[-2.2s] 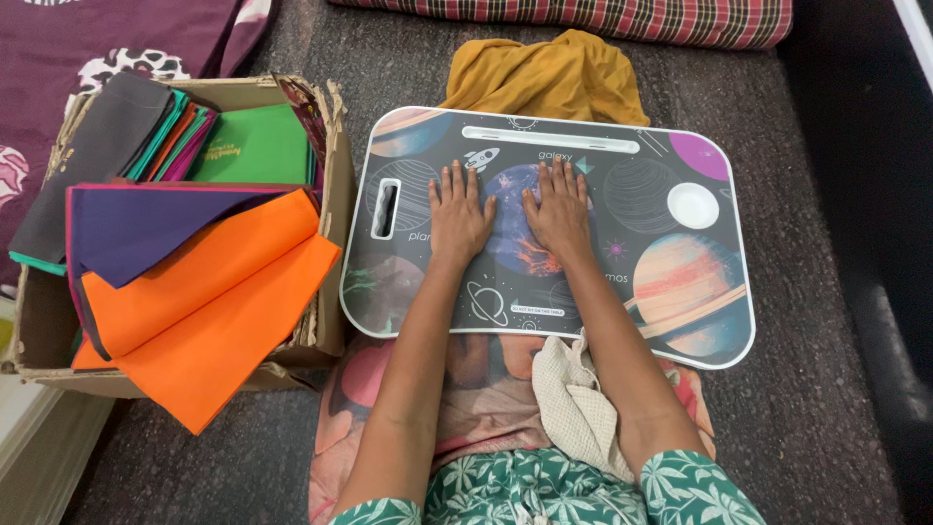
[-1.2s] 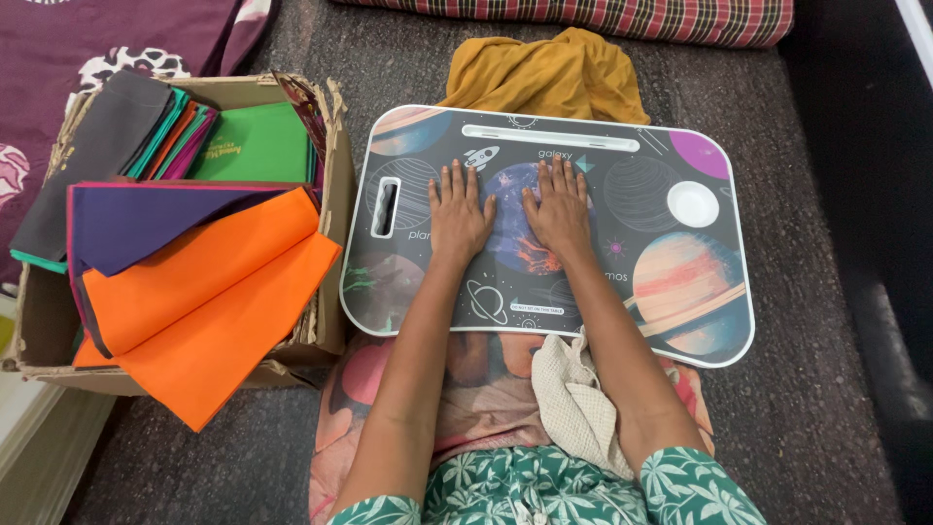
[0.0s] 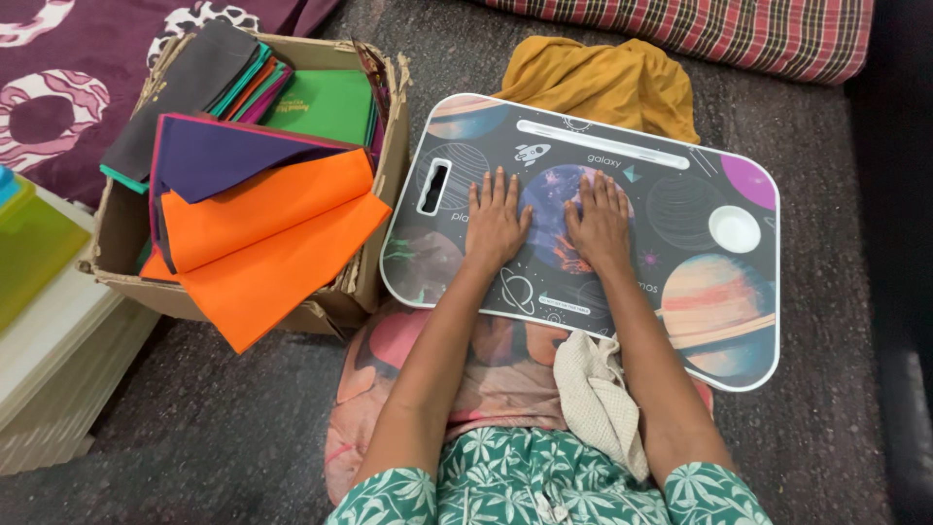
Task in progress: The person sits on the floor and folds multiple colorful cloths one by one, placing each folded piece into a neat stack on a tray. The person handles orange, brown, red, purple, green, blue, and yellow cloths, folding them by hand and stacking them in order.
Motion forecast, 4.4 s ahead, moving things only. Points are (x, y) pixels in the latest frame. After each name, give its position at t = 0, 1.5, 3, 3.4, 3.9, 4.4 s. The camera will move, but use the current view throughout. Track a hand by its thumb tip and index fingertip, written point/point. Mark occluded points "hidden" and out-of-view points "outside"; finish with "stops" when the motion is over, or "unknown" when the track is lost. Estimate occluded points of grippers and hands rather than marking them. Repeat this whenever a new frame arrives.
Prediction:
bundle of colorful cloths: (241, 168) (241, 168) (287, 173) (245, 176) (385, 109) (366, 226)
orange cloth: (274, 245) (274, 245) (289, 251) (264, 250) (373, 191) (426, 226)
dark purple cloth with gold print: (230, 155) (230, 155) (270, 174) (215, 181) (413, 76) hidden
left hand: (530, 207)/(511, 175) (512, 219)/(502, 182) (441, 232)/(457, 190) outside (587, 485)/(620, 439) (541, 388)/(554, 339)
right hand: (568, 204)/(585, 176) (550, 207)/(566, 175) (373, 215)/(366, 163) (345, 198)/(344, 170) (480, 235)/(492, 189) (483, 273)/(507, 227)

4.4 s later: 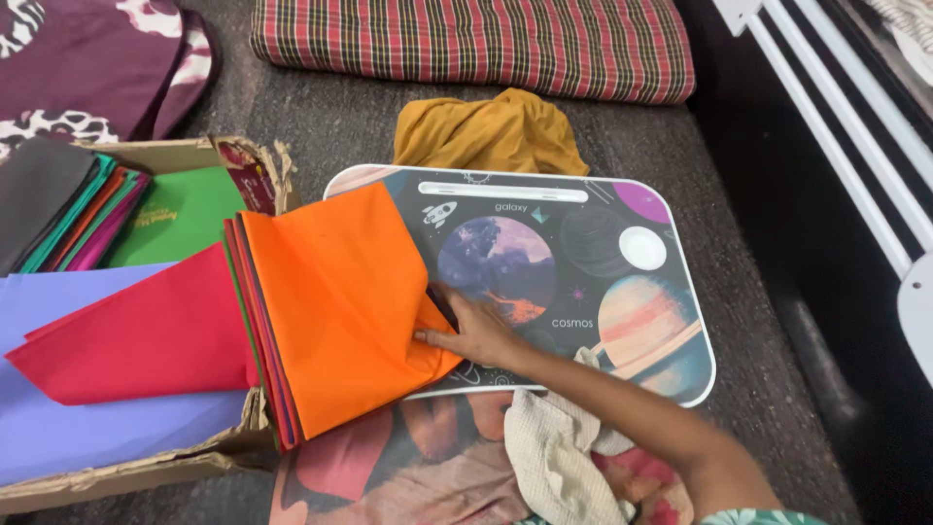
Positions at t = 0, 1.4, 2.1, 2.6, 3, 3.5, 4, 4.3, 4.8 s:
bundle of colorful cloths: (284, 321) (296, 276) (296, 312) stops
orange cloth: (350, 303) (406, 260) (555, 147) (561, 248) (552, 262) (569, 220) (548, 228) (564, 291) (588, 282)
left hand: (501, 447)/(502, 394) (342, 309)/(325, 283) (446, 253)/(460, 242) (494, 274)/(470, 252) (492, 297)/(485, 261) (454, 267)/(449, 245) (429, 264)/(427, 245) (500, 271)/(471, 226) (526, 239)/(546, 227)
right hand: (422, 334)/(435, 280) (426, 241)/(421, 245) (576, 198)/(556, 184) (555, 301)/(552, 291) (552, 321)/(546, 284) (600, 212)/(588, 210) (560, 199)/(547, 193) (566, 244)/(536, 248) (581, 249)/(542, 245)

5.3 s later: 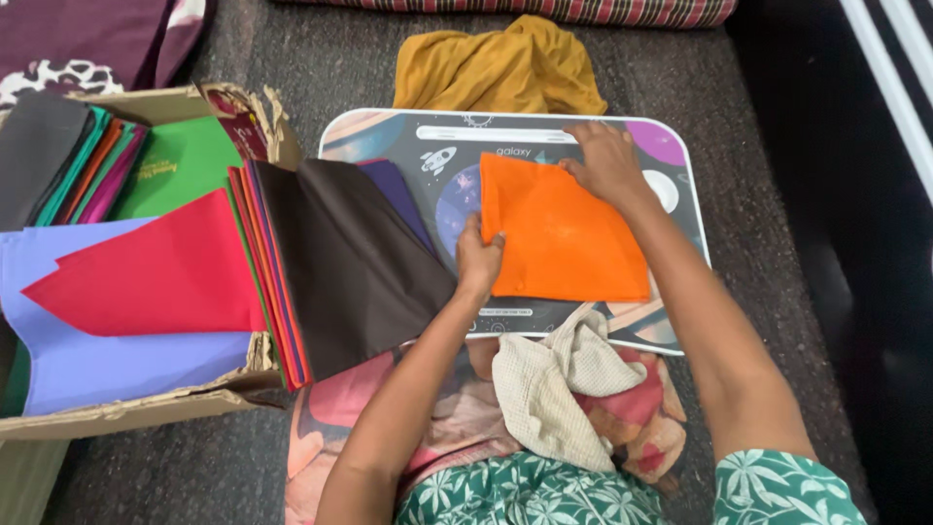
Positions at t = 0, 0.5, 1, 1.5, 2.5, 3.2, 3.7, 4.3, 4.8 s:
bundle of colorful cloths: (284, 274) (284, 274) (284, 274) (277, 242) (333, 254) stops
orange cloth: (561, 230) (554, 222) (584, 282) (584, 282) (584, 282) (584, 282) (584, 282) (584, 282) (577, 281)
dark brown cloth: (354, 262) (354, 262) (354, 262) (345, 265) (526, 209) (558, 224) (561, 215) (553, 208) (558, 207)
left hand: (503, 232)/(487, 210) (510, 243)/(495, 209) (504, 257)/(499, 222) (303, 273)/(290, 272) (460, 227)/(436, 197) (499, 238)/(465, 196) (500, 228)/(465, 177) (499, 236)/(506, 212) (530, 242)/(503, 204)
right hand: (561, 169)/(567, 133) (509, 215)/(514, 179) (523, 234)/(528, 202) (471, 248)/(468, 223) (595, 160)/(596, 145) (615, 211)/(623, 177) (619, 222)/(639, 187) (603, 232)/(611, 212) (638, 261)/(642, 240)

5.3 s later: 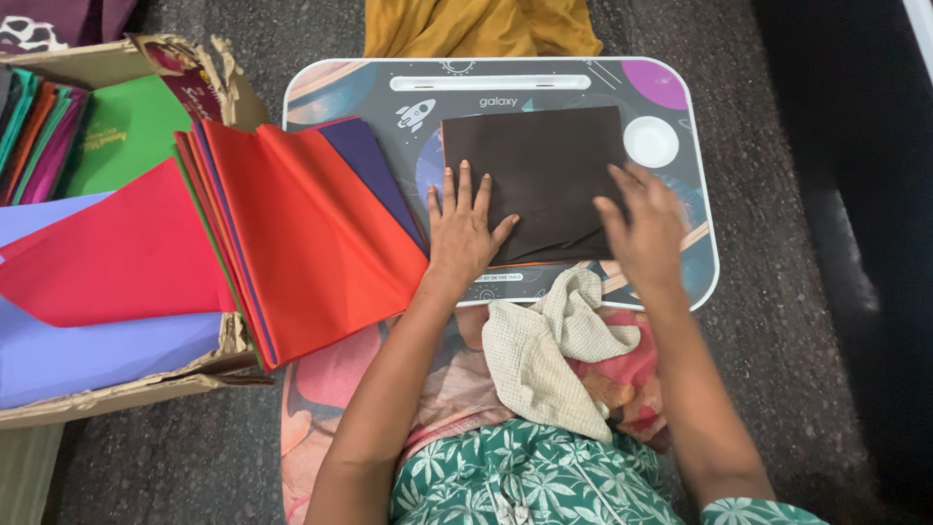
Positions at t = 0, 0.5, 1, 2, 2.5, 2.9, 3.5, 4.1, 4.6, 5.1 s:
orange cloth: (553, 264) (542, 265) (476, 201) (592, 231) (600, 225) stops
dark brown cloth: (535, 184) (518, 160) (529, 149) (537, 144) (534, 147) (537, 144) (524, 162) stops
red cloth: (311, 236) (311, 236) (311, 236) (311, 236) (311, 236) (311, 236) (311, 236) (311, 236) (348, 229) (340, 226)
left hand: (515, 219)/(484, 176) (542, 241)/(505, 206) (525, 240)/(497, 224) (470, 232)/(474, 194) (491, 235)/(491, 197) (488, 241)/(489, 205) (491, 247)/(489, 212) (460, 235)/(449, 205) (275, 259)/(254, 222) (295, 265)/(295, 261)
right hand: (599, 208)/(615, 177) (579, 151)/(592, 111) (563, 177)/(577, 130) (501, 192)/(501, 166) (535, 186)/(513, 163) (522, 207)/(514, 173) (484, 154)/(498, 113) (482, 171)/(497, 132) (499, 173)/(508, 142) (498, 179)/(504, 149)

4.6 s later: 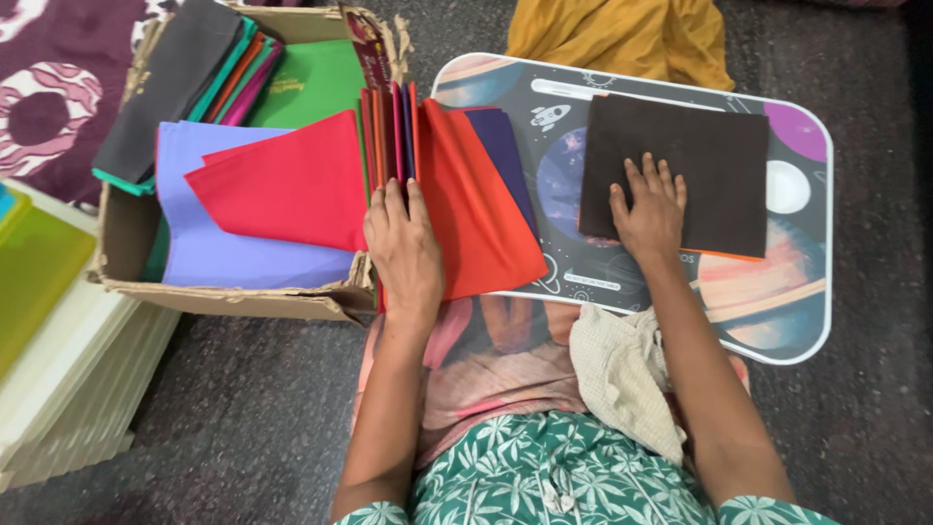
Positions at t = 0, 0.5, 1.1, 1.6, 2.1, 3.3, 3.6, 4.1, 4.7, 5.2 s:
red cloth: (474, 204) (470, 199) (655, 207) (751, 141) (665, 178) (671, 180) (669, 185) (669, 183) (665, 179) (659, 185)
left hand: (413, 213)/(405, 177) (431, 222)/(432, 219) (626, 311)/(629, 277) (598, 277)/(601, 234) (597, 270)/(596, 230) (598, 269)/(593, 233) (603, 270)/(591, 223) stops
right hand: (615, 189)/(630, 162) (613, 194)/(625, 167) (657, 207)/(656, 188) (718, 196)/(705, 158) (654, 229)/(639, 181) (593, 177)/(602, 172) (620, 134)/(625, 110) (615, 120)/(622, 112) (600, 126)/(617, 97) (664, 145)/(704, 121)

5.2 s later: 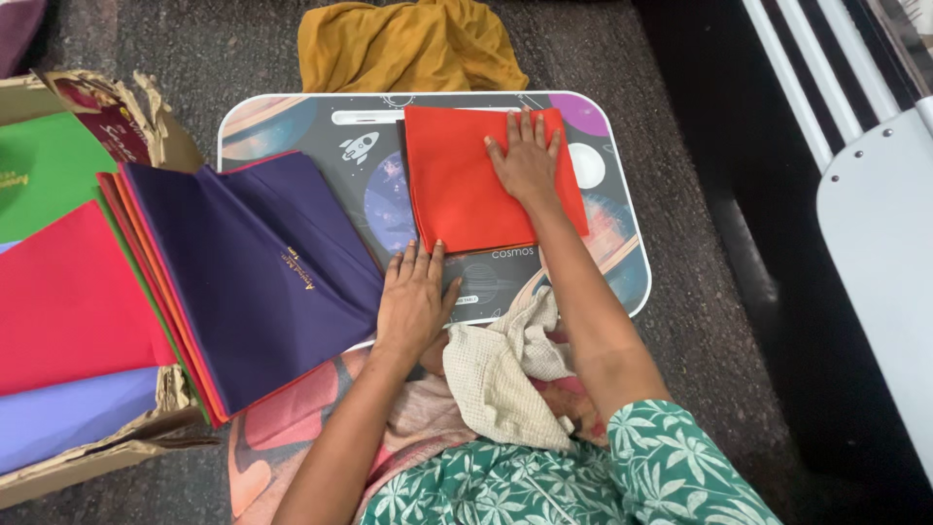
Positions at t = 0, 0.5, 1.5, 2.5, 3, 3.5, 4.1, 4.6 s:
dark purple cloth with gold print: (258, 274) (258, 274) (258, 274) (297, 258) (290, 259) (290, 248) (487, 271) (534, 141)
left hand: (460, 281)/(435, 241) (449, 259)/(428, 224) (418, 151)/(423, 111) (243, 268)/(199, 250) (203, 270)/(183, 251) (204, 276)/(193, 282) (448, 351)/(443, 338) (519, 215)/(520, 215)
right hand: (484, 141)/(511, 111) (444, 192)/(448, 159) (503, 212)/(534, 173) (531, 217)/(554, 184) (389, 254)/(385, 229) (363, 237)/(382, 227) (448, 231)/(402, 212) (557, 88)/(566, 60)

